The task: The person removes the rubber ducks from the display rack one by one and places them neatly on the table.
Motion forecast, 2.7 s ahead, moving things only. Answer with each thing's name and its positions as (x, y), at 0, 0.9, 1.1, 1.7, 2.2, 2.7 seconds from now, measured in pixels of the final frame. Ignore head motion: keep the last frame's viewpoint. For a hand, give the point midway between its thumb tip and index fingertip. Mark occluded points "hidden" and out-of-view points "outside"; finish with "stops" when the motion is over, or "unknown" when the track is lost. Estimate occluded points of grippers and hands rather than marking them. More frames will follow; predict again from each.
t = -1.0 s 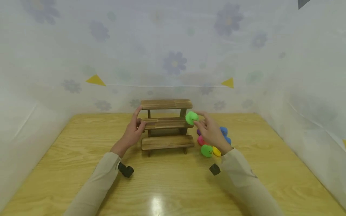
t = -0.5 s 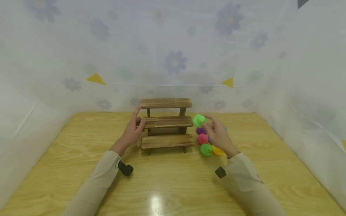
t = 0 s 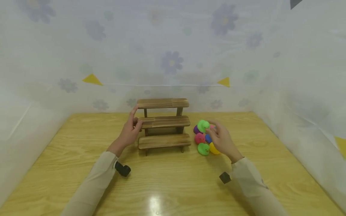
green rubber duck: (203, 126) (220, 135) (223, 139) (227, 145) (228, 148) (226, 149)
right hand: (207, 126) (224, 135) (227, 139) (232, 145) (232, 147) (230, 149)

